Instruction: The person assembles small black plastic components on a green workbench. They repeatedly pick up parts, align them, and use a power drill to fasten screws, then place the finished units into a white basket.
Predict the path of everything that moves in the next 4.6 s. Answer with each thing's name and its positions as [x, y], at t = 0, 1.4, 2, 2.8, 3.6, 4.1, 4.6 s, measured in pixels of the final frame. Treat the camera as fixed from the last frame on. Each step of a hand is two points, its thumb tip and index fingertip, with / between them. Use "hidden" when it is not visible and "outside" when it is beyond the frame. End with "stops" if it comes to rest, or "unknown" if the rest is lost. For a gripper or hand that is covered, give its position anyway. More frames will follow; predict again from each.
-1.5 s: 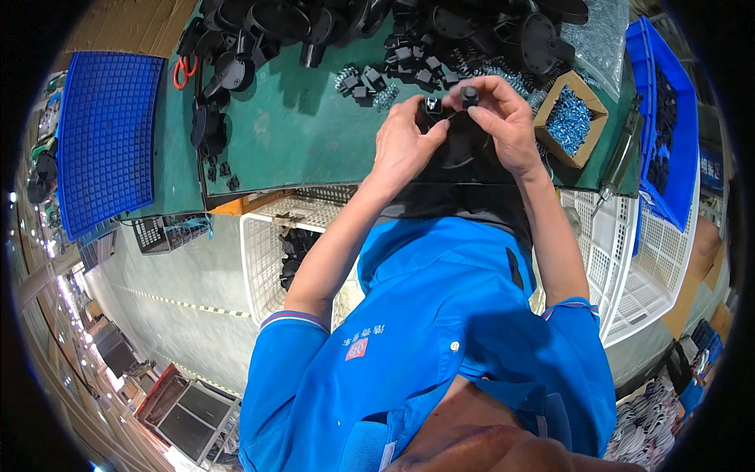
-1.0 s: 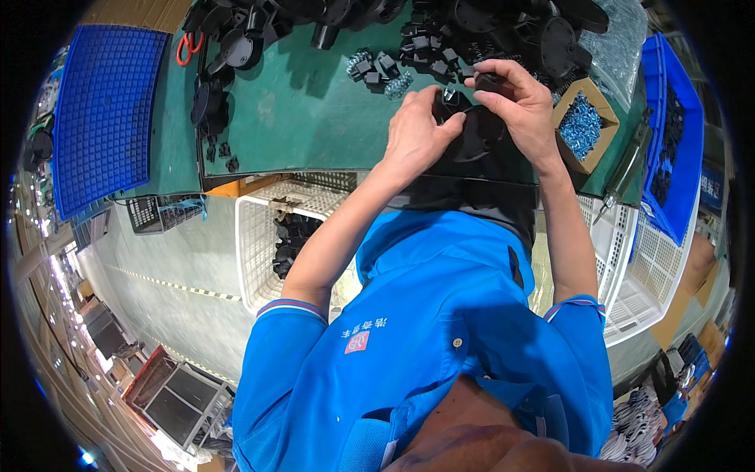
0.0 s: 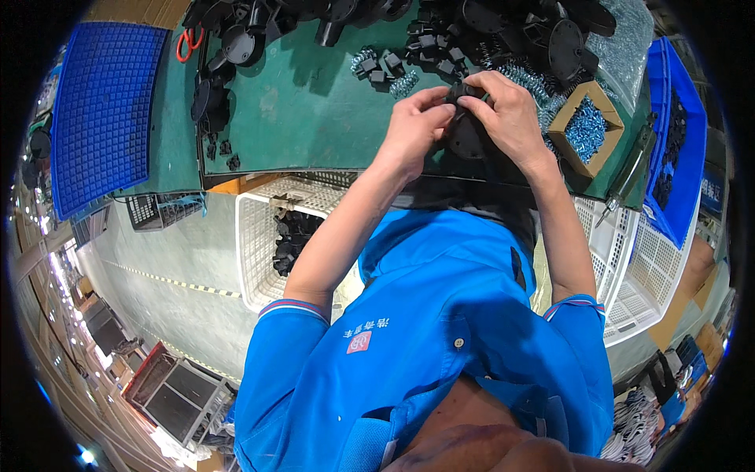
black plastic round housing: [466, 133] [459, 155] [460, 153] [446, 142] [435, 131] stops
small black plastic cap: [466, 91] [464, 127] [472, 140] [473, 140] [457, 128] stops
left hand: [450, 104]/[449, 91] [460, 139]/[469, 108] [460, 154]/[475, 123] [460, 152]/[475, 125] [446, 140]/[464, 111] stops
right hand: [463, 99]/[470, 85] [474, 139]/[479, 138] [481, 149]/[484, 143] [588, 128]/[610, 111] [579, 229]/[574, 229] [580, 226]/[574, 222] [575, 225]/[569, 218]

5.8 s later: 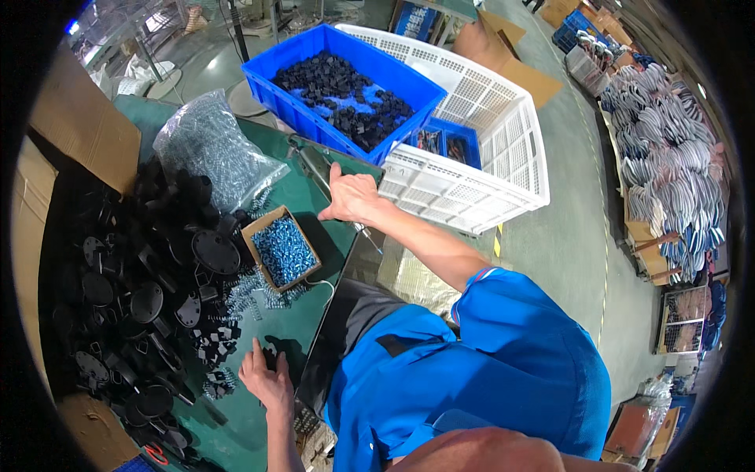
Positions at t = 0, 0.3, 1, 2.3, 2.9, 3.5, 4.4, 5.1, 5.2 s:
black plastic round housing: [271, 365] [274, 377] [279, 361] [276, 362] [276, 422] hidden hidden hidden hidden
black plastic round housing: hidden hidden hidden hidden hidden [170, 393] [266, 362] [281, 361] [281, 361]
dark green electric screwdriver: [323, 177] [308, 181] [219, 298] [231, 290] [313, 173] stops
small blue screw: hidden hidden hidden hidden hidden hidden [398, 193] [380, 199] [380, 198]
left hand: [280, 356]/[256, 341] [279, 369]/[258, 358] [292, 342]/[274, 337] [290, 342]/[275, 337] [283, 409]/[258, 401] [192, 401]/[170, 399] [295, 349]/[275, 340] [253, 311]/[243, 314] [249, 314]/[241, 315]
right hand: [322, 219]/[338, 166] [316, 217]/[313, 205] [225, 340]/[194, 274] [249, 354]/[199, 316] [302, 148]/[296, 125] [283, 231]/[283, 224] [401, 193]/[400, 192] [388, 198]/[385, 198] [386, 200]/[384, 199]

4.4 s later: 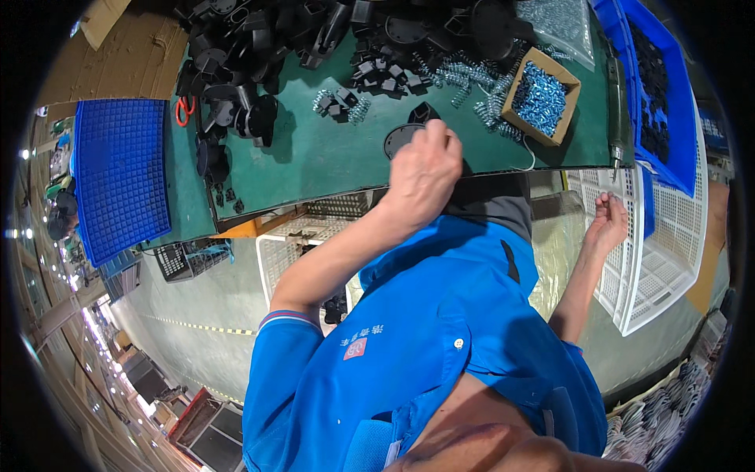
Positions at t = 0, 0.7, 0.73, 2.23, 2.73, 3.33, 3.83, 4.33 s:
black plastic round housing: [407, 139] [414, 153] [414, 153] [449, 162] [454, 160] [459, 162] [462, 162] [439, 160]
small black plastic cap: hidden hidden hidden [418, 80] [448, 106] [453, 112] [462, 111] [441, 118]
small blue screw: [611, 195] [604, 180] [606, 180] hidden hidden hidden hidden hidden
left hand: [446, 162]/[447, 138] [449, 99]/[438, 90] [443, 96]/[436, 89] [440, 155]/[414, 120] [453, 151]/[427, 128] [458, 149]/[432, 127] [457, 149]/[431, 123] [426, 130]/[430, 122]
right hand: [612, 199]/[613, 196] [607, 188]/[606, 185] [606, 187]/[606, 184] [421, 90]/[419, 73] [451, 116]/[443, 99] [456, 122]/[453, 105] [462, 121]/[463, 107] [445, 126]/[452, 112]

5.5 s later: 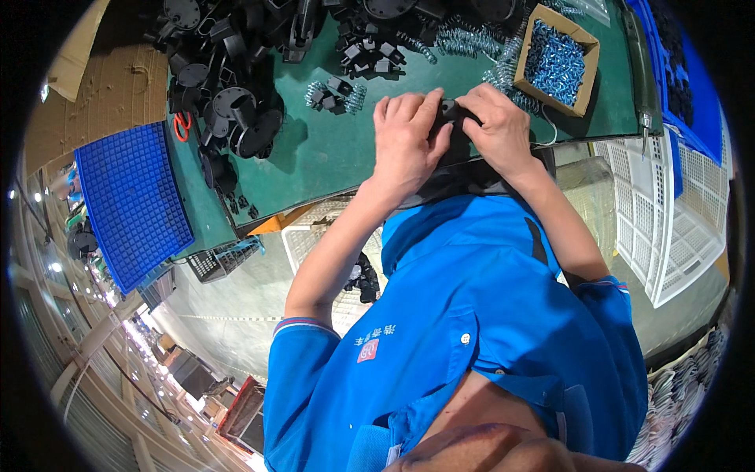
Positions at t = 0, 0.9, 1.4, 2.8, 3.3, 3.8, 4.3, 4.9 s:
black plastic round housing: [446, 139] [440, 127] [430, 130] [437, 126] [433, 124] [435, 127] [430, 133] hidden
dark green electric screwdriver: [643, 73] [643, 73] [643, 73] [539, 38] [521, 41] [495, 60] [629, 42] [632, 65]
small black plastic cap: [448, 109] [459, 111] [462, 116] hidden hidden hidden hidden hidden
left hand: [447, 130]/[439, 92] [455, 133]/[450, 101] [454, 137]/[456, 105] [471, 129]/[468, 100] [472, 128]/[467, 101] [471, 127]/[462, 107] [456, 137]/[445, 108] [272, 162]/[243, 155]
right hand: [466, 118]/[460, 106] [472, 116]/[464, 103] [622, 67]/[649, 56] [513, 49]/[514, 4] [495, 56]/outside [460, 101]/[452, 42] [625, 55]/[644, 48] [558, 56]/[570, 55]

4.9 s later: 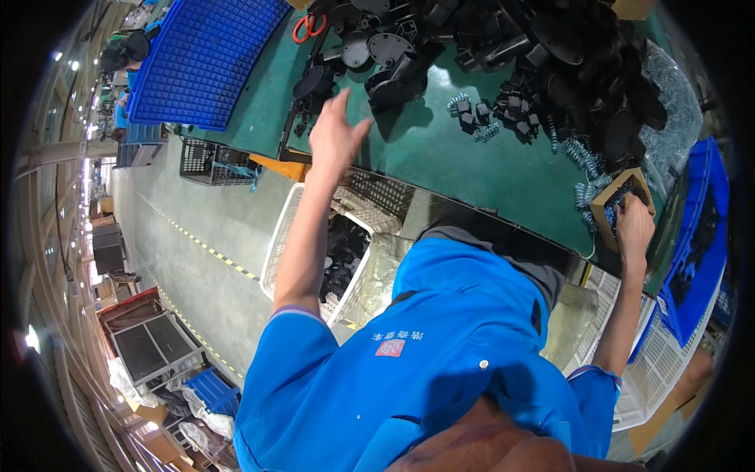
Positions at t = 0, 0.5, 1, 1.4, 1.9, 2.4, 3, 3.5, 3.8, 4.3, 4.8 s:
black plastic round housing: [398, 85] [500, 165] [559, 194] stops
metal coil spring: hidden hidden hidden hidden hidden hidden [570, 140] [556, 136] [564, 144] [555, 180] [539, 183]
tangled metal springs: hidden hidden [578, 154] [578, 154] [578, 154] [582, 150] [587, 146] [571, 131] [579, 149] [594, 175] [588, 166]
small blue screw: hidden hidden [627, 193] [629, 316] [623, 305] [624, 305] [624, 304] [625, 303] hidden hidden hidden
left hand: [369, 122]/[349, 96] [484, 149]/[495, 102] [559, 196]/[575, 188] [544, 155]/[551, 146] [559, 130]/[557, 131] [573, 141]/[574, 141] [567, 140]/[575, 135] [555, 134]/[560, 130] [559, 149]/[566, 134] [554, 164]/[567, 171] [531, 186]/[540, 175]
right hand: [619, 204]/[627, 209] [626, 196]/[626, 197] [625, 200]/[628, 193] [628, 315]/[630, 313] [623, 306]/[625, 303] [623, 308]/[624, 304] [623, 306]/[622, 302] [624, 304]/[629, 301] [647, 259]/[658, 251] [601, 175]/[602, 166] [524, 123]/[535, 121]

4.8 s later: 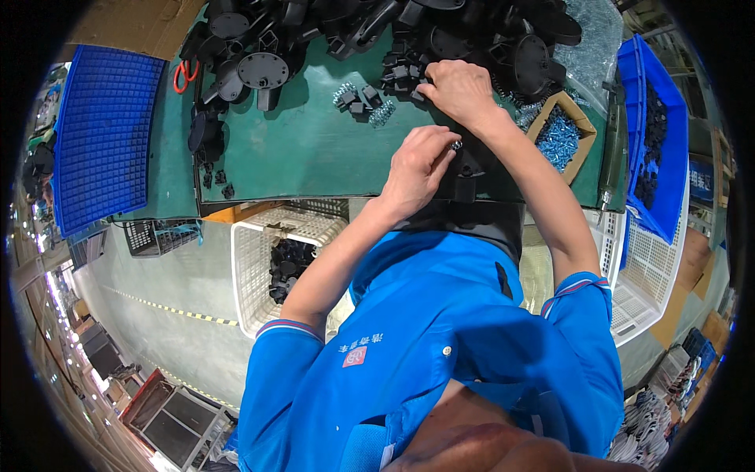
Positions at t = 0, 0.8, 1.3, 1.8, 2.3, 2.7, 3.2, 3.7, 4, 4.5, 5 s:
black plastic round housing: [465, 159] [465, 159] [465, 159] [472, 148] [469, 171] [477, 199] [449, 195] [449, 178] [441, 177] [444, 164] [429, 170]
dark green electric screwdriver: [612, 151] [612, 151] [612, 151] [612, 151] [612, 151] [612, 151] [612, 151] [612, 151] [612, 151] [613, 150] [631, 165]
small black plastic cap: [425, 83] [513, 116] [498, 118] [478, 116] [484, 143] [483, 160] [476, 167] [456, 161] [468, 163] hidden hidden
metal coil spring: [455, 145] [457, 102] [463, 114] hidden hidden hidden hidden hidden hidden hidden hidden
tangled metal springs: [505, 110] [489, 100] [489, 100] hidden hidden hidden hidden hidden hidden hidden hidden
left hand: [448, 151]/[454, 137] [460, 114]/[458, 102] [467, 119]/[464, 108] [460, 124]/[442, 93] [451, 146]/[466, 140] [454, 169]/[470, 151] [452, 168]/[458, 147] [453, 177]/[456, 149] [456, 176]/[464, 150] [466, 176]/[470, 165] [452, 177]/[461, 153]
right hand: [422, 87]/[435, 81] [515, 127]/[512, 105] [499, 129]/[497, 115] [477, 114]/[486, 105] [484, 152]/[483, 137] [485, 170]/[498, 153] [470, 181]/[469, 160] [473, 167]/[466, 159] [473, 168]/[470, 158] [596, 140]/[624, 138] [627, 147]/[627, 145]

